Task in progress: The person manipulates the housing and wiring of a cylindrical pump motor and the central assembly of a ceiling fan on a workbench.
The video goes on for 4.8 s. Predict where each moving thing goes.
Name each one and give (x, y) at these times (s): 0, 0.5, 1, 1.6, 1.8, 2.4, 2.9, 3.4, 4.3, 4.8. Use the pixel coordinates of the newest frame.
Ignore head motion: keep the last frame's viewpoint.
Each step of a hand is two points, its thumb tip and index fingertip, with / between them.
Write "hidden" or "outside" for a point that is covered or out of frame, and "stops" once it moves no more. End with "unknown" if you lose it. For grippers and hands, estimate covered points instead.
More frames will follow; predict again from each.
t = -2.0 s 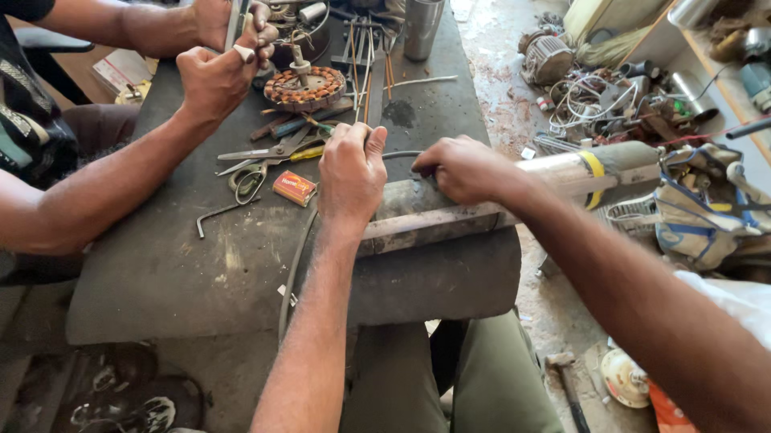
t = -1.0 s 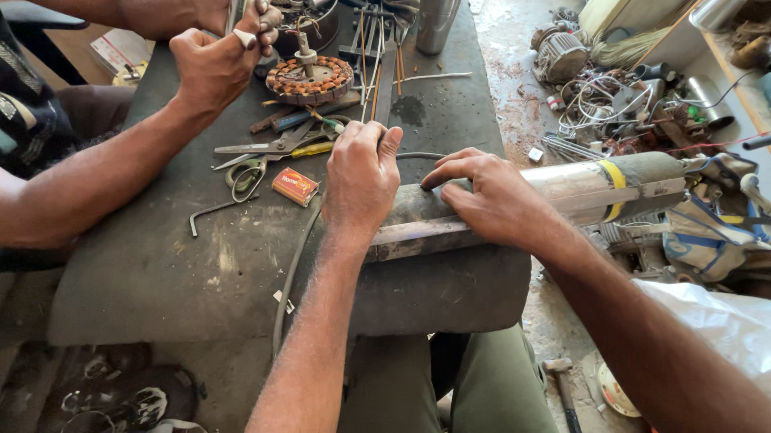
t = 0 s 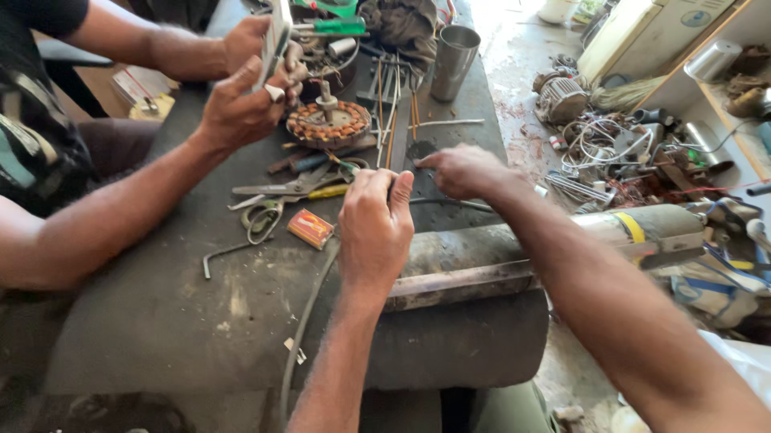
grey power cable: (418, 201) (418, 194) (415, 187) (412, 190) (412, 190) (413, 189) (415, 185) (413, 187) stops
right hand: (443, 177)/(417, 165) (470, 255)/(446, 230) (470, 253)/(449, 234) (464, 253)/(457, 230) (460, 254)/(459, 239) (458, 269)/(448, 245) (471, 254)/(446, 225) (468, 286)/(451, 244) (471, 270)/(440, 244) (465, 273)/(435, 254)

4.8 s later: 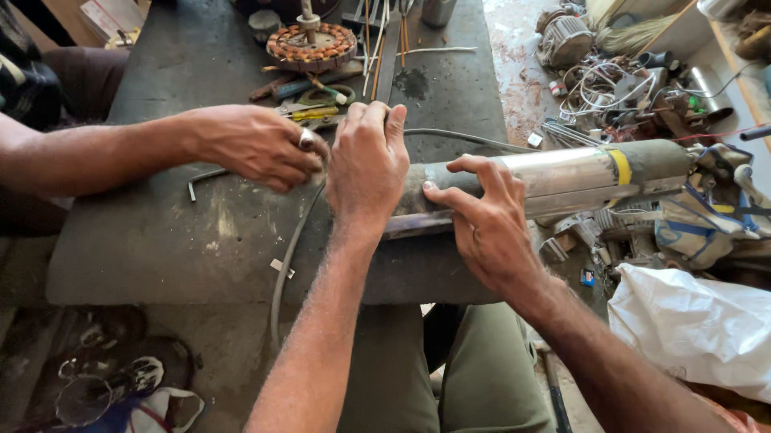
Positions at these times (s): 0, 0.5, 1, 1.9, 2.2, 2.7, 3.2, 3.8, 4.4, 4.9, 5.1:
cylindrical steel pump motor: (528, 184) (529, 184) (532, 188) (537, 191) (542, 194) (549, 195) (546, 198) (545, 199) (538, 200) (544, 198) (536, 197)
grey power cable: (411, 131) (410, 131) (409, 138) (412, 144) stops
right hand: (458, 212)/(430, 194) (463, 219)/(437, 191) (468, 215)/(440, 190) (450, 190)/(464, 129) (443, 201)/(463, 132) (450, 205)/(462, 140) (462, 214)/(455, 170) (457, 232)/(457, 202) (452, 229)/(453, 207) (453, 226)/(455, 200) (453, 235)/(432, 201)

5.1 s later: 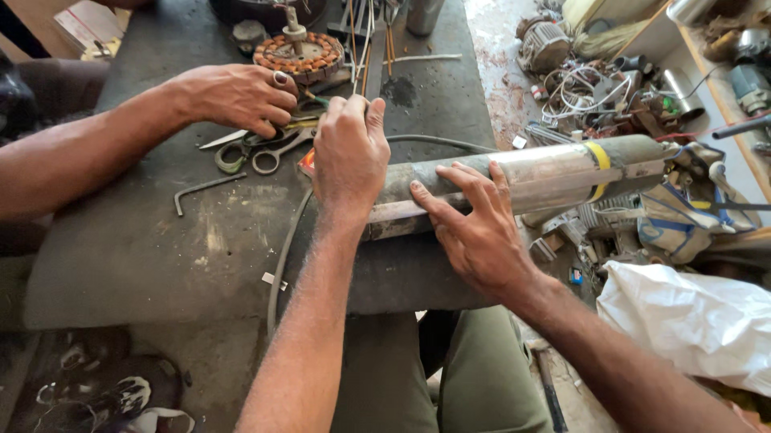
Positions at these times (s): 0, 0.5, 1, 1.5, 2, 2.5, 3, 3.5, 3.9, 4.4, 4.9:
cylindrical steel pump motor: (516, 180) (539, 190) (531, 162) (498, 182) (477, 183) (439, 151) (497, 158) (509, 178) (505, 177) (513, 183) (513, 183)
grey power cable: (393, 138) (395, 140) (396, 130) (394, 135) (391, 135) (369, 112) (381, 105) (394, 135) (392, 134) (392, 134) (413, 136)
left hand: (380, 98)/(368, 116) (381, 102)/(370, 118) (384, 113)/(374, 128) (383, 114)/(372, 129) (379, 112)/(369, 127) (374, 121)/(364, 127) (382, 112)/(370, 117) (382, 127)/(370, 132) (382, 125)/(368, 131) (382, 121)/(370, 130) (402, 121)/(391, 136)
right hand: (439, 224)/(417, 191) (434, 230)/(407, 207) (420, 178)/(414, 145) (419, 169)/(416, 148) (431, 136)/(418, 119) (413, 109)/(391, 92) (445, 167)/(425, 146) (446, 204)/(429, 189) (446, 197)/(429, 165) (449, 190)/(431, 177) (402, 146)/(400, 129)

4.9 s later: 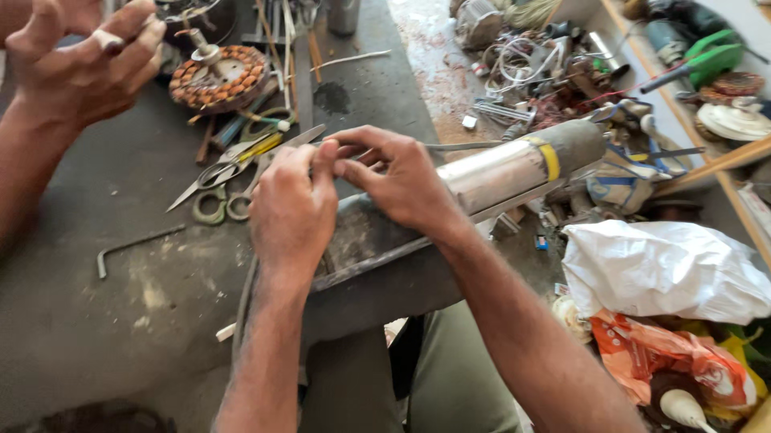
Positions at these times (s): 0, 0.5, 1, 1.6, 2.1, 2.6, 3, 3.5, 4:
grey power cable: (347, 154) (329, 165) (338, 171) (337, 168) (334, 151) stops
left hand: (330, 142)/(324, 156) (342, 148)/(326, 159) (337, 143)/(324, 155) (326, 140)/(317, 152) (322, 142)/(310, 157) (321, 146)/(306, 149) (320, 147)/(306, 154) stops
right hand: (337, 167)/(332, 147) (341, 156)/(345, 155) (341, 158)/(341, 150) (370, 143)/(366, 137) (376, 199)/(371, 184) (396, 230)/(371, 215) (405, 215)/(374, 195) (408, 214)/(369, 189) (391, 212)/(356, 198)

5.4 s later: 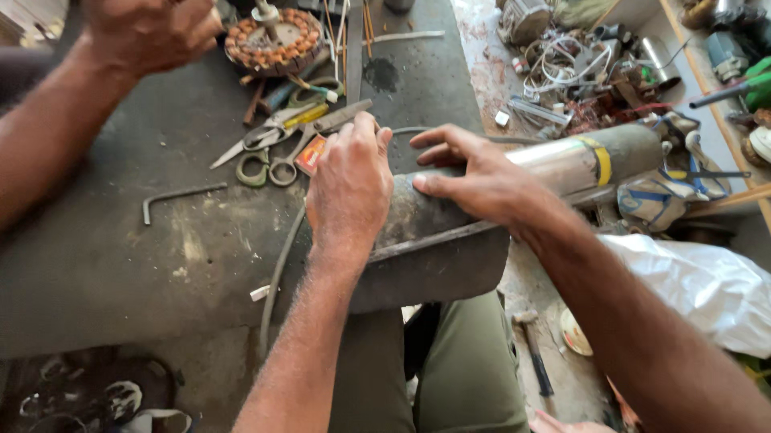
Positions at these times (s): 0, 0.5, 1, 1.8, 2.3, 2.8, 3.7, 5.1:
cylindrical steel pump motor: (525, 173) (513, 186) (526, 186) (522, 182) (528, 182) (521, 179) (526, 180) (529, 182)
right hand: (417, 183)/(412, 146) (430, 203)/(437, 154) (442, 206)/(457, 154) (433, 205)/(448, 152) (441, 201)/(457, 153) (419, 203)/(437, 138) (427, 202)/(442, 135) (435, 196)/(445, 135)

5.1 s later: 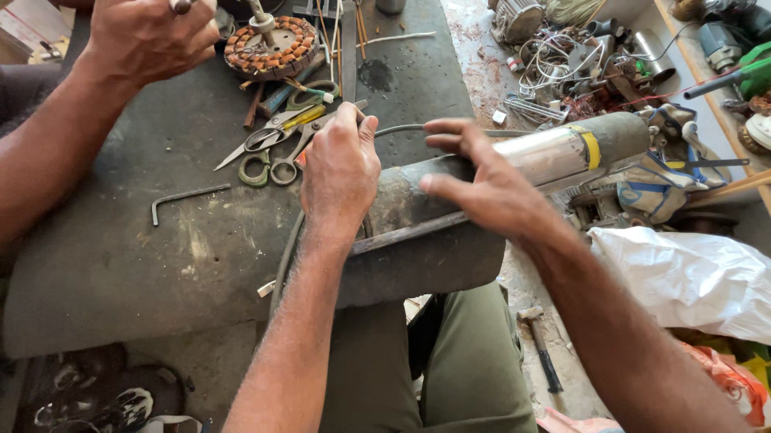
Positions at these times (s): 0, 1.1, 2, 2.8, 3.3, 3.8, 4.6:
cylindrical steel pump motor: (516, 166) (484, 154) (498, 163) stops
grey power cable: (384, 132) (377, 116) (381, 120) (381, 121) stops
right hand: (425, 184)/(433, 125) (432, 192)/(403, 167) (441, 185)/(402, 172) (449, 192)/(412, 167) (440, 214)/(405, 170) (449, 208)/(420, 167) (454, 180)/(422, 145)

